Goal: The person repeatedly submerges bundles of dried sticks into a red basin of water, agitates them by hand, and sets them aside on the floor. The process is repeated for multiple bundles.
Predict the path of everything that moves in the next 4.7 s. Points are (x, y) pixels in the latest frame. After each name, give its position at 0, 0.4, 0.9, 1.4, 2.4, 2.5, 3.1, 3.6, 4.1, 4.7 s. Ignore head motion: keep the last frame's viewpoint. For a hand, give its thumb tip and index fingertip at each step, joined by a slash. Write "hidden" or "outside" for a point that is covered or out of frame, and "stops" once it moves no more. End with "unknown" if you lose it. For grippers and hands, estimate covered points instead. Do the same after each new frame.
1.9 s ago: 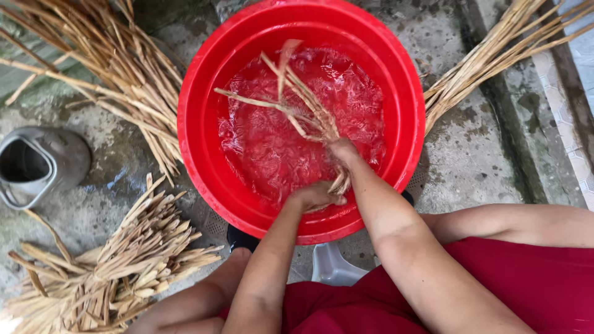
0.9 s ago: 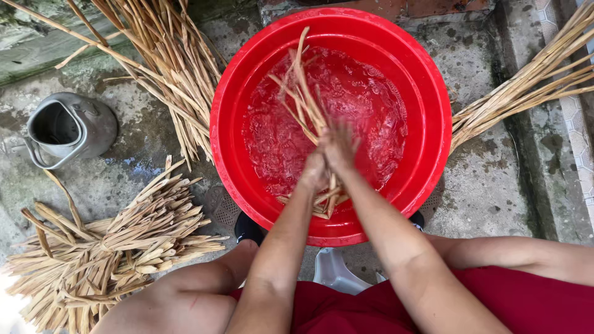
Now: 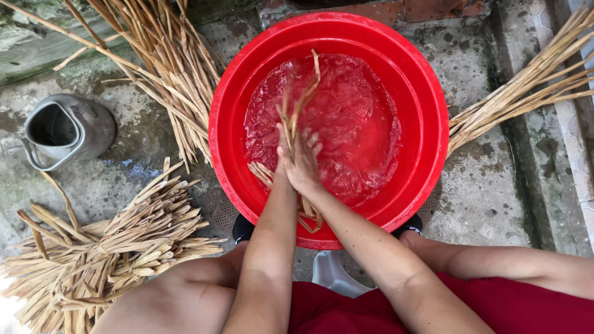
bundle of dried tan stalks: (291, 139) (298, 132) (325, 150) (318, 189) (333, 176) (308, 181) (327, 121) (329, 123) (290, 111) (326, 127)
left hand: (302, 127)/(316, 123) (294, 125)/(316, 126) (335, 151)/(334, 158) (323, 142)/(329, 146) (342, 151)/(346, 151) (330, 157)/(330, 154) (289, 64)/(268, 60) (313, 157)/(307, 161) (303, 143)/(315, 138) (320, 161)/(321, 167)
right hand: (294, 138)/(288, 136) (305, 134)/(303, 123) (356, 124)/(353, 128) (329, 135)/(330, 134) (351, 130)/(358, 126) (352, 134)/(361, 138) (394, 96)/(387, 95) (327, 144)/(329, 148) (306, 136)/(315, 123) (323, 156)/(325, 161)

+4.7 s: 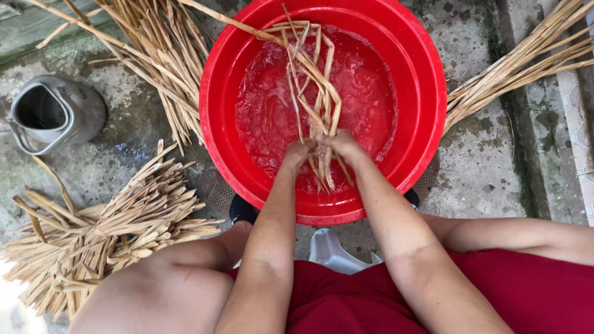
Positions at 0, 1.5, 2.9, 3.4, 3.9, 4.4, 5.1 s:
bundle of dried tan stalks: (320, 102) (317, 101) (338, 74) (320, 96) (329, 65) (322, 85) (293, 105)
left hand: (316, 139)/(317, 145) (320, 146)/(316, 149) (296, 131)/(296, 138) (298, 130)/(300, 131) (220, 106)/(233, 112) (291, 124)/(298, 135) (315, 115)/(316, 109)
right hand: (319, 132)/(321, 138) (320, 141)/(331, 140) (360, 117)/(358, 122) (318, 177)/(311, 168) (405, 106)/(398, 97) (298, 154)/(294, 146) (314, 163)/(318, 165)

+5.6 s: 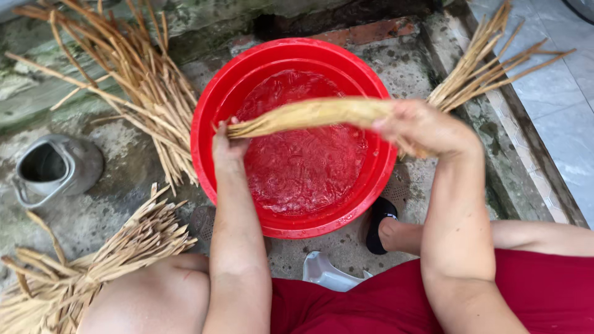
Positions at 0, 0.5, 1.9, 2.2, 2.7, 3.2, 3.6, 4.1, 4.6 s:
bundle of dried tan stalks: (320, 111) (566, 52) (462, 79) hidden hidden hidden hidden hidden hidden
bundle of dried tan stalks: hidden hidden hidden hidden hidden (156, 123) (107, 138) (95, 87) (261, 116)
left hand: (217, 119)/(224, 117) (246, 132)/(251, 131) (238, 144)/(234, 142) (191, 127)/(184, 120) (166, 148)/(153, 156) (197, 138)/(168, 143) (144, 145)/(139, 146) (117, 78)/(83, 69) (281, 156)/(265, 161)
right hand: (378, 123)/(367, 121) outside (460, 76)/(465, 69) (318, 101)/(315, 92) (282, 191)/(291, 171) (271, 193)/(286, 184) (274, 189)/(288, 179) (286, 174)/(290, 163) (328, 136)/(330, 136)

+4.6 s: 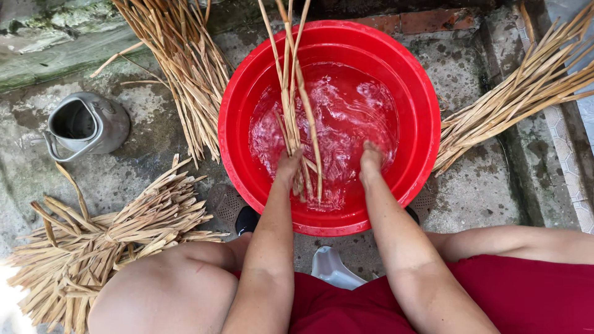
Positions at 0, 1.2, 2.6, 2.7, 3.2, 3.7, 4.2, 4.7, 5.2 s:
bundle of dried tan stalks: (293, 102) (302, 114) (348, 156) (350, 151) (323, 119) (290, 124) (330, 148) (281, 105) (330, 152)
left hand: (308, 147)/(290, 149) (313, 156)/(311, 165) (331, 195)/(311, 188) (319, 194)/(303, 185) (309, 171)/(301, 174) (270, 151)/(269, 144) (326, 185)/(311, 194) (239, 133)/(242, 131) (329, 179)/(319, 195)
right hand: (361, 133)/(363, 133) (352, 146)/(367, 142) (367, 120)/(359, 118) (391, 112)/(379, 109) (307, 129)/(301, 128) (407, 111)/(372, 111) (329, 125)/(322, 126) (407, 105)/(376, 111) (327, 125)/(323, 126)

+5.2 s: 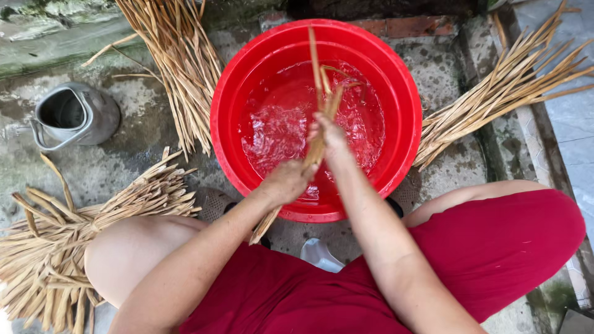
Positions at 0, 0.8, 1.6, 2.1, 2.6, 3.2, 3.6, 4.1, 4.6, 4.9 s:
bundle of dried tan stalks: (318, 139) (293, 109) (296, 116) (305, 102) (311, 107) (316, 107) (323, 109) (310, 133) (321, 129) (311, 137)
left hand: (316, 162)/(307, 179) (293, 149)/(291, 150) (302, 150)/(303, 150) (290, 152)/(278, 147) (293, 154)/(286, 161) (316, 150)/(320, 157) (315, 153)/(315, 159) (263, 152)/(263, 149) (308, 171)/(296, 181) (261, 164)/(258, 173)
right hand: (316, 115)/(312, 116) (279, 126)/(280, 125) (290, 121)/(286, 110) (322, 136)/(332, 128) (327, 151)/(324, 152) (302, 134)/(302, 143) (304, 130)/(302, 124) (391, 101)/(375, 98) (311, 118)/(307, 124) (386, 106)/(370, 103)

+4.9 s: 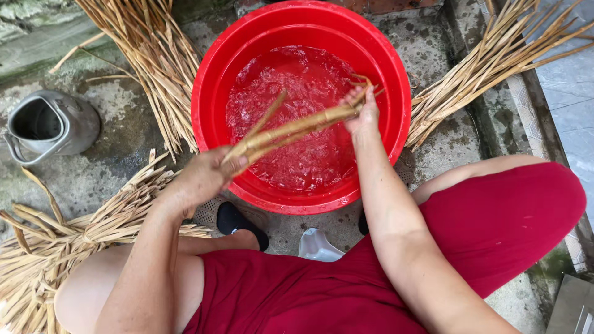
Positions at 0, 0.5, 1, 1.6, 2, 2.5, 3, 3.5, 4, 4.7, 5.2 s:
bundle of dried tan stalks: (297, 128) (314, 146) (281, 84) (288, 82) (299, 98) (282, 127) outside (546, 46) (477, 65) hidden hidden
left hand: (245, 162)/(244, 172) (287, 187)/(278, 200) (259, 143)/(260, 137) (287, 150)/(283, 146) (310, 150)/(311, 160) (240, 89)/(248, 94) (234, 85)/(242, 80) (254, 102)/(260, 97) (241, 110)/(242, 105) (147, 95)/(135, 102) (155, 57)/(105, 57)
right hand: (373, 88)/(356, 86) (326, 109)/(324, 105) (286, 135)/(290, 124) (285, 126)/(298, 125) (302, 143)/(299, 149) (295, 153)/(301, 155) outside (503, 67)/(502, 71) (441, 81)/(461, 80) (293, 156)/(292, 139) (280, 160)/(297, 133)

